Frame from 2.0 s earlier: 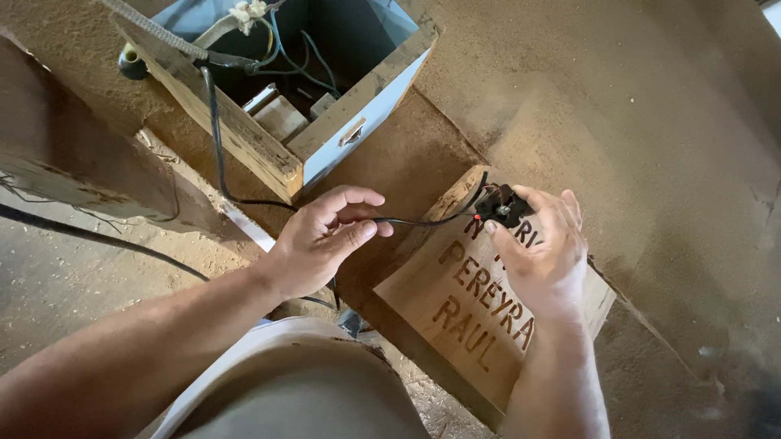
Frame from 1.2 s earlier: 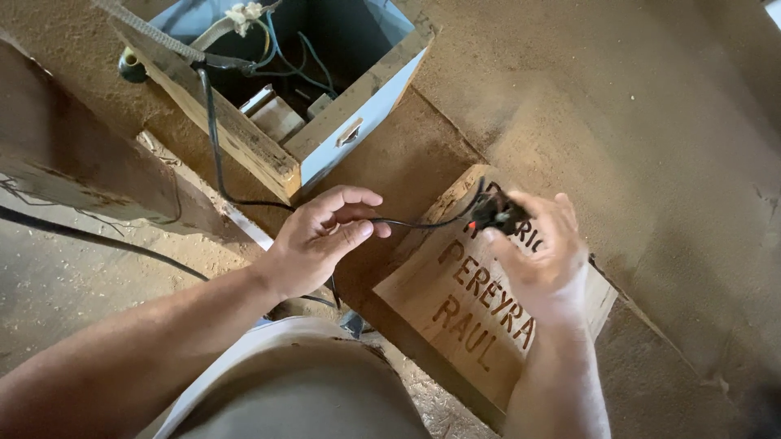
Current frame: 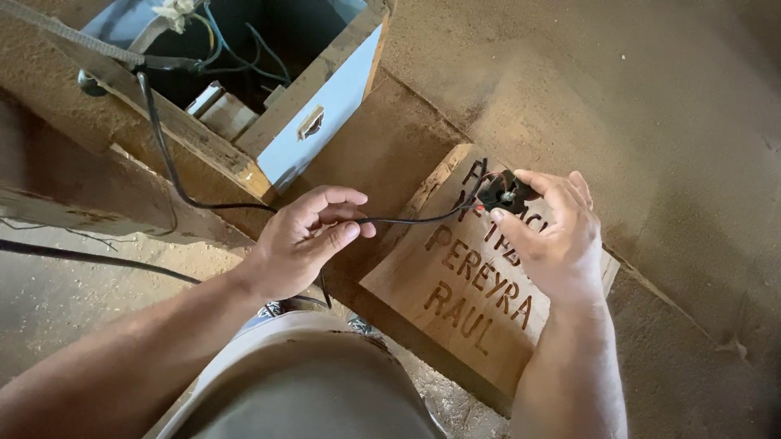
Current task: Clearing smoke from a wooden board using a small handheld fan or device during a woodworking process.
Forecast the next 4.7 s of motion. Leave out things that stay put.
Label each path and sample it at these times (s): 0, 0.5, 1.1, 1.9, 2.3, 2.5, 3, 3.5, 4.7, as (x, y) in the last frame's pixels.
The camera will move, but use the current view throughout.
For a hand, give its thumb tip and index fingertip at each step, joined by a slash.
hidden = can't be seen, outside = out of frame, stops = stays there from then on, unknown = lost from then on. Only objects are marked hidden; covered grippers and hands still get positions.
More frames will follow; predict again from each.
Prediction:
small black wood-burning tool: (505, 194) (504, 197) (503, 199) (502, 202) (505, 204) (501, 203) (498, 197) (502, 202) (527, 208)
thin black power cord: (361, 221) (361, 222) (358, 221) (357, 221) (358, 221) (359, 222) (357, 221) (359, 222) (374, 232)
left hand: (357, 228)/(369, 203) (357, 230)/(368, 204) (354, 229)/(366, 205) (353, 229)/(366, 205) (353, 229)/(366, 205) (354, 230)/(366, 207) (351, 229)/(363, 205) (354, 230)/(368, 208) (366, 243)/(376, 223)
right hand: (496, 209)/(517, 178) (498, 212)/(520, 179) (498, 217)/(518, 184) (493, 219)/(513, 183) (500, 223)/(520, 188) (495, 217)/(513, 182) (488, 216)/(506, 180) (500, 222)/(518, 183) (524, 223)/(536, 189)

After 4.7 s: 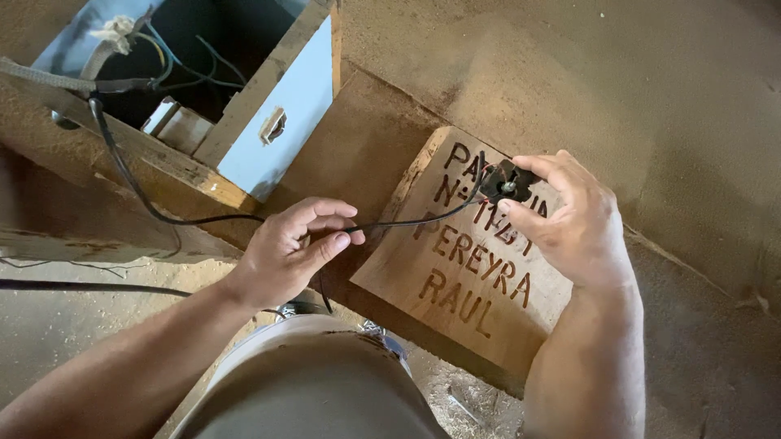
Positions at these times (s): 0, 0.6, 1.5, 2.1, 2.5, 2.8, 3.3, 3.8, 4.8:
small black wood-burning tool: (508, 184) (505, 184) (505, 187) (503, 195) (501, 200) (500, 203) (499, 203) (503, 196) (505, 184)
right hand: (506, 199)/(516, 163) (505, 199)/(516, 165) (504, 202)/(516, 164) (510, 215)/(506, 172) (507, 222)/(505, 178) (506, 227)/(502, 182) (505, 225)/(502, 181) (509, 219)/(506, 175) (505, 201)/(513, 162)

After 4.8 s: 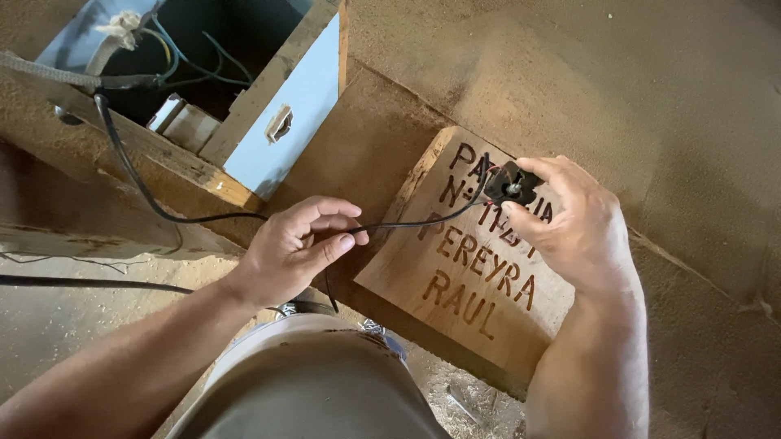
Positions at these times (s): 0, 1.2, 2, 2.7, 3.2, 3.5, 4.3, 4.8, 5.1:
small black wood-burning tool: (511, 185) (517, 194) (512, 202) (506, 210) (512, 208) (535, 192) (525, 196) stops
right hand: (511, 202)/(519, 163) (508, 215)/(529, 174) (503, 224)/(527, 186) (498, 228)/(516, 186) (508, 230)/(520, 193) (537, 211)/(555, 167) (523, 218)/(539, 175) stops

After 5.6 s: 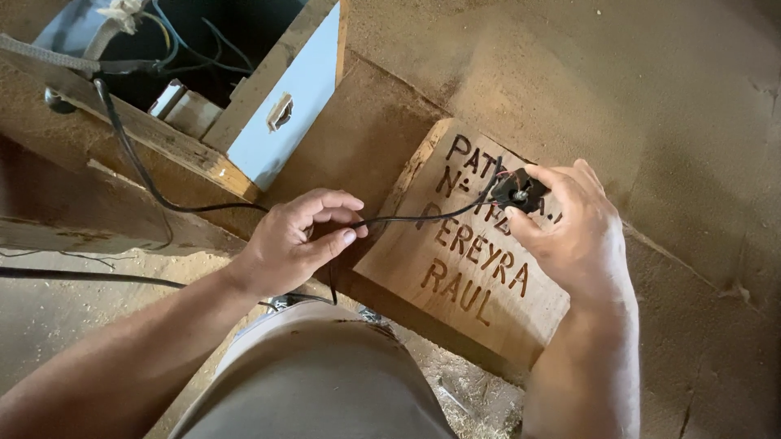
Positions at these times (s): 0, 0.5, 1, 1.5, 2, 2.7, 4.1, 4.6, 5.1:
small black wood-burning tool: (519, 193) (514, 200) (509, 206) (516, 196) (516, 186) (521, 200) (514, 197) (536, 185) (533, 189)
thin black power cord: (358, 223) (355, 224) (352, 225) (352, 225) (352, 227) (367, 291) (429, 304) (454, 289) (449, 286)
left hand: (351, 234)/(360, 210) (351, 235)/(359, 208) (346, 236)/(359, 208) (346, 237)/(359, 207) (348, 236)/(359, 207) (367, 255)/(373, 202) (518, 227)/(518, 166) (534, 207)/(542, 162) (527, 210)/(539, 165)
right hand: (520, 211)/(531, 174) (516, 216)/(525, 178) (510, 230)/(518, 184) (516, 215)/(526, 177) (514, 205)/(528, 163) (515, 223)/(551, 171) (550, 342)/(575, 324) (554, 350)/(582, 338) (559, 349)/(582, 335)

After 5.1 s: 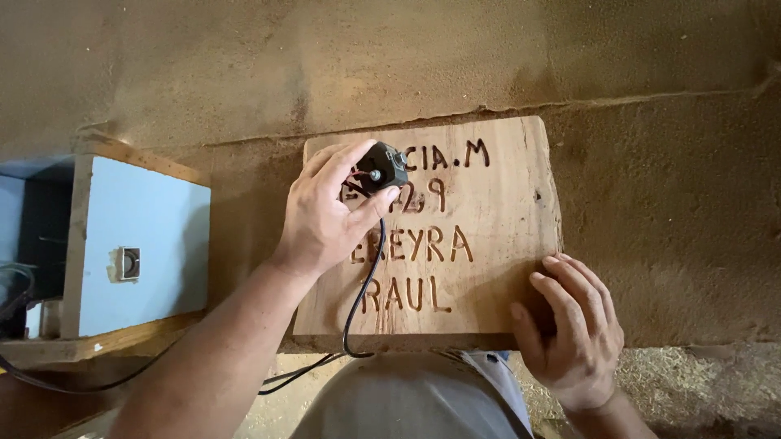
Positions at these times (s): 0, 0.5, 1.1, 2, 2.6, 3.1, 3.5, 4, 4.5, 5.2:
small black wood-burning tool: (383, 168) (385, 172) (390, 168) (399, 174) (397, 190) (396, 197) (406, 191) (412, 194) (410, 199) (401, 199)
thin black power cord: (351, 313) (354, 316) (358, 313) (361, 315) (367, 324) (368, 329) (372, 330) (370, 328) (371, 331) (374, 335)
left hand: (393, 190)/(371, 144) (396, 192)/(373, 149) (403, 190)/(381, 144) (410, 193)/(390, 149) (409, 210)/(389, 164) (407, 218)/(387, 173) (411, 216)/(400, 168) (420, 216)/(404, 170) (419, 217)/(403, 174) (408, 218)/(392, 177)

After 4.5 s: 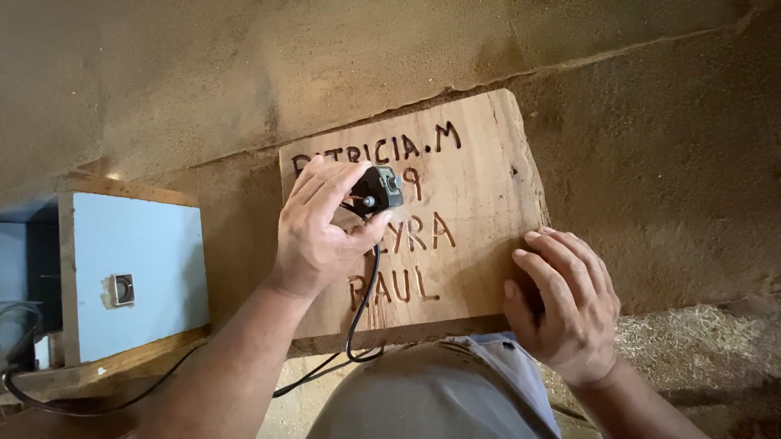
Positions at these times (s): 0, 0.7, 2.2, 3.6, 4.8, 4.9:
small black wood-burning tool: (377, 191) (367, 193) (344, 198) (349, 176) (363, 176) (364, 178)
thin black power cord: (353, 327) (355, 331) (346, 358) (354, 341) stops
left hand: (390, 209)/(366, 168) (377, 211)/(355, 172) (360, 215)/(320, 174) (361, 195)/(327, 164) (370, 202)/(348, 158) (376, 201)/(347, 161)
right hand: (512, 283)/(518, 254) (512, 284)/(516, 255) (361, 228)/(334, 156) (351, 207)/(337, 147) (359, 216)/(366, 146) (356, 217)/(364, 166)

